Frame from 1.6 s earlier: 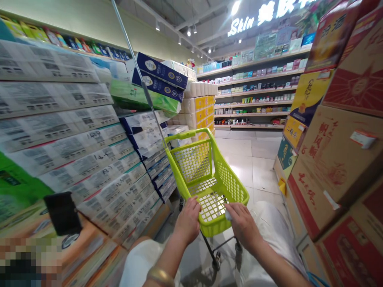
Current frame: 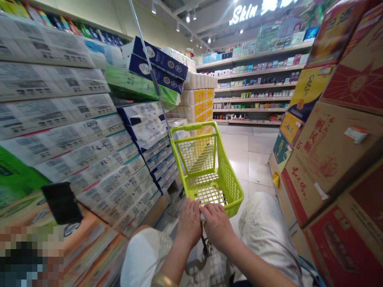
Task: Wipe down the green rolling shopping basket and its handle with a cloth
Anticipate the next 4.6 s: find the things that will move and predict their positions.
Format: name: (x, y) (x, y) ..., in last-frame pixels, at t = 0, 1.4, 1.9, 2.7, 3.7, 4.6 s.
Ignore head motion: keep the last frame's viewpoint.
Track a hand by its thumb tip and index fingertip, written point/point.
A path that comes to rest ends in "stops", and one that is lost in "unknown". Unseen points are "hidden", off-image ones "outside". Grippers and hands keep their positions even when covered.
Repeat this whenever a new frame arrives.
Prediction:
small white cloth: (202, 217) (219, 213) (217, 217) (204, 222) (223, 213) (209, 222)
left hand: (198, 215)/(202, 202) (195, 224)/(201, 207) (195, 225)/(201, 209) (196, 223)/(202, 210) (197, 228)/(204, 226) (202, 226)/(210, 223)
right hand: (206, 216)/(200, 212) (221, 213)/(213, 210) (220, 217)/(211, 213) (210, 220)/(204, 217) (226, 214)/(218, 212) (213, 222)/(207, 220)

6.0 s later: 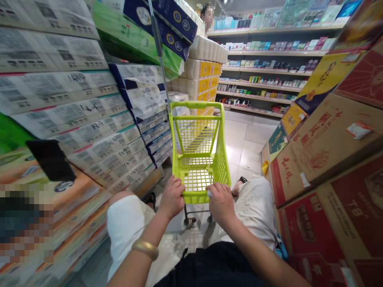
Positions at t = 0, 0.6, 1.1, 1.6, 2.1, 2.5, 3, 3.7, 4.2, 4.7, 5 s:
green rolling shopping basket: (198, 155) (202, 153) (201, 156) (200, 156) (198, 158) (198, 160) (196, 162) stops
small white cloth: (209, 193) (211, 192) (205, 197) (213, 195) (216, 188) (212, 202) (210, 200) (211, 189) (211, 185) (210, 184) (200, 207)
left hand: (179, 195)/(185, 196) (178, 189)/(184, 190) (165, 186)/(175, 182) (202, 208)/(208, 187) (200, 213)/(205, 204) (198, 215)/(203, 207) (194, 217)/(199, 212) (192, 217)/(197, 211) (191, 214)/(195, 210) stops
right hand: (213, 194)/(204, 191) (217, 192)/(208, 189) (211, 199)/(200, 191) (217, 195)/(204, 189) (221, 187)/(208, 184) (216, 198)/(203, 199) (214, 197)/(202, 198) (214, 190)/(202, 191) (214, 186)/(202, 187) (212, 184)/(202, 186) (201, 202)/(192, 204)

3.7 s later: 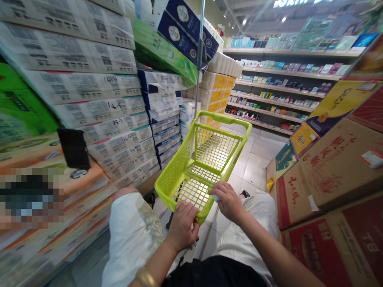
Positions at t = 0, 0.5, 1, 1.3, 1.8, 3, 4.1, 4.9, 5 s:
small white cloth: (215, 197) (216, 192) (215, 192) (203, 214) (206, 208) hidden hidden hidden hidden
left hand: (194, 222)/(200, 217) (193, 220)/(198, 216) (193, 220)/(198, 215) (194, 217)/(197, 215) (194, 218)/(198, 215) (193, 218)/(197, 215) (193, 220)/(197, 216) (198, 216)/(202, 209) (196, 214)/(200, 209)
right hand: (219, 199)/(207, 197) (219, 194)/(208, 193) (217, 192)/(208, 192) (205, 209)/(196, 209) (210, 204)/(200, 203) (203, 207)/(198, 209) (210, 190)/(208, 195) (213, 188)/(211, 193) (210, 190)/(208, 195)

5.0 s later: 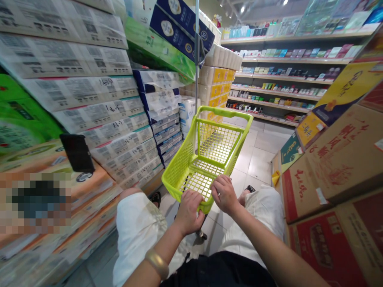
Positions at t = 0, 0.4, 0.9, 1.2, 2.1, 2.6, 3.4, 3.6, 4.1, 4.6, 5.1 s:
left hand: (200, 212)/(203, 206) (198, 202)/(195, 206) (185, 193)/(182, 203) (184, 187)/(187, 190) (200, 200)/(201, 188) (198, 201)/(200, 189) (198, 200)/(198, 190) (195, 200)/(196, 190) stops
right hand: (212, 188)/(211, 193) (214, 179)/(213, 184) (211, 179)/(209, 182) (206, 179)/(205, 183) (217, 176)/(214, 179) (214, 178)/(211, 181) (202, 184)/(200, 188) (214, 176)/(213, 180) (208, 179)/(207, 183) stops

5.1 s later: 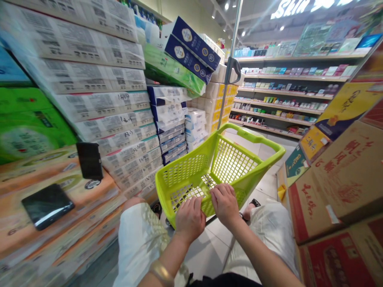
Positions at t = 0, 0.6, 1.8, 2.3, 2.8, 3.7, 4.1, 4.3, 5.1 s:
right hand: (213, 191)/(211, 194) (218, 185)/(216, 189) (215, 187)/(213, 191) (211, 191)/(209, 193) (211, 191)/(209, 193) (218, 184)/(218, 188) (219, 182)/(219, 186) (208, 188)/(207, 192) (216, 183)/(213, 184)

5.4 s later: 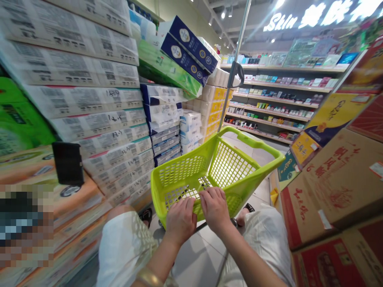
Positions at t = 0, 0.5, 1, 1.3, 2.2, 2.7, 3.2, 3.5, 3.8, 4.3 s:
left hand: (189, 212)/(195, 203) (188, 211)/(194, 203) (186, 209)/(191, 202) (185, 207)/(189, 201) (181, 206)/(186, 201) (178, 203)/(182, 199) (202, 209)/(207, 192) (201, 209)/(206, 193) (196, 208)/(203, 193) (194, 209)/(202, 193)
right hand: (204, 195)/(200, 195) (204, 195)/(201, 194) (204, 193)/(201, 193) (209, 190)/(205, 190) (216, 187)/(212, 186) (225, 182)/(221, 183) (227, 182)/(224, 181) (216, 186)/(212, 186) (227, 182)/(223, 182) (228, 183)/(224, 181)

